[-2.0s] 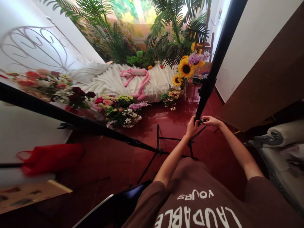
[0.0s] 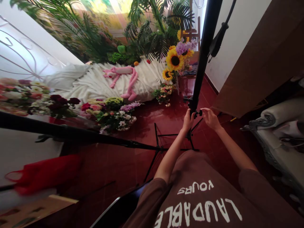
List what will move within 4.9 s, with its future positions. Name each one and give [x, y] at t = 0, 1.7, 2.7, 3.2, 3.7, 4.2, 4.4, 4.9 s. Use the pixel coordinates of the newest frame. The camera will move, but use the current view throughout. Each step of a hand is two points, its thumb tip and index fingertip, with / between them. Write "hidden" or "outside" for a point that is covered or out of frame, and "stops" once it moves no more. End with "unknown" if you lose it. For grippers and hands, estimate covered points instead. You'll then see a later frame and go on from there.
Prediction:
black light stand: [90, 137] [90, 137] [71, 137] [58, 140] [58, 143] [73, 139] [75, 137] [81, 137]
left hand: [195, 112]/[193, 110] [117, 154]/[124, 151] [123, 145]/[127, 140] stops
right hand: [203, 114]/[201, 109] [180, 130]/[179, 130] [132, 146]/[140, 145] [113, 147]/[110, 137] [62, 148]/[63, 132] [103, 148]/[106, 137] [131, 148]/[137, 143] [135, 144]/[141, 147]

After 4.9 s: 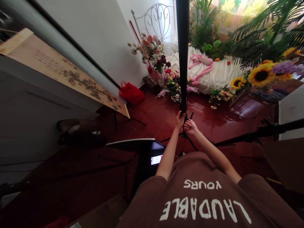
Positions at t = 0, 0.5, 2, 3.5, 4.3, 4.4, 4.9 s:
black light stand: [264, 132] [264, 132] [265, 128] [276, 127] [269, 127] [269, 127] [265, 131]
right hand: [188, 119]/[191, 124] [198, 125]/[199, 129] [257, 144]/[260, 145] [283, 125]/[294, 119] [266, 140]/[267, 138] [262, 140]/[263, 138] [246, 147]/[246, 146]

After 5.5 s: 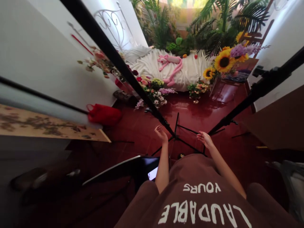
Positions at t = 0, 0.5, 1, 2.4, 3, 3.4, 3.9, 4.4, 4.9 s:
left hand: [159, 127]/[160, 125] [161, 118]/[161, 116] [161, 118]/[161, 117] [151, 109]/[152, 105] [174, 129]/[170, 123] [204, 124]/[204, 120] [229, 117]/[230, 115] stops
right hand: [201, 133]/[200, 132] [172, 125]/[172, 128] [163, 124]/[169, 125] [166, 125]/[170, 126] [188, 132]/[190, 134] [220, 131]/[223, 135] [234, 120]/[233, 126] [232, 124]/[234, 123] [234, 124]/[230, 123]

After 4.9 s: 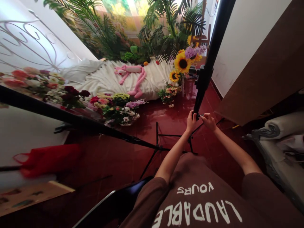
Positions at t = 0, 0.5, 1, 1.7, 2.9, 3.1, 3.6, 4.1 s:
black light stand: [199, 100] [199, 100] [198, 102] [199, 101] [197, 104] [198, 105] [200, 106] [200, 106]
left hand: [195, 113]/[196, 112] [195, 113]/[196, 112] [195, 113]/[196, 112] [196, 116]/[195, 112] [196, 115]/[195, 111] [189, 120]/[191, 116] [126, 150]/[131, 144] [123, 139]/[129, 135]
right hand: [203, 118]/[199, 118] [202, 125]/[201, 124] [197, 76]/[213, 54] [191, 103]/[195, 96] [201, 112]/[202, 112] [203, 113]/[202, 116] [186, 131]/[185, 133] unknown

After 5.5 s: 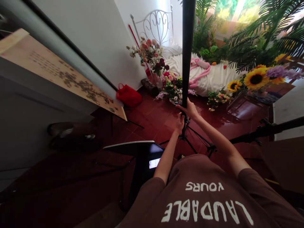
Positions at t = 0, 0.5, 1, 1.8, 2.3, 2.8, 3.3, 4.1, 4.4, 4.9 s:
black light stand: [261, 132] [261, 132] [261, 132] [261, 132] [264, 128] [263, 129] [262, 129] [271, 128] stops
left hand: [184, 115]/[184, 113] [184, 114]/[185, 114] [184, 114]/[184, 113] [200, 134]/[200, 133] [251, 138]/[253, 132] [254, 137]/[254, 133] stops
right hand: [177, 104]/[181, 96] [184, 120]/[190, 117] [188, 120]/[188, 124] [210, 135]/[210, 135] [260, 141]/[255, 144] [260, 147]/[257, 144] [256, 142]/[257, 142] [265, 121]/[260, 125] [288, 111]/[280, 113] [265, 147]/[265, 140]

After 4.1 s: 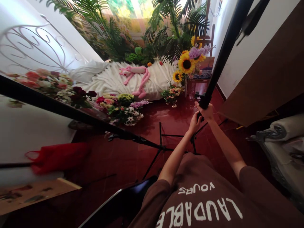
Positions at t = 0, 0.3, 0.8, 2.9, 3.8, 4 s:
black light stand: [205, 103] [204, 104] [205, 102] [198, 112] stops
black light stand: [95, 122] [95, 122] [95, 122] [103, 120] [107, 117] [108, 117]
left hand: [201, 116]/[201, 111] [201, 115]/[201, 110] [201, 116]/[201, 111] [135, 137]/[135, 135] stops
right hand: [196, 101]/[197, 105] [199, 87]/[200, 90] [210, 119]/[208, 113] [185, 133]/[188, 136] [138, 143]/[146, 141] [143, 144]/[145, 142]

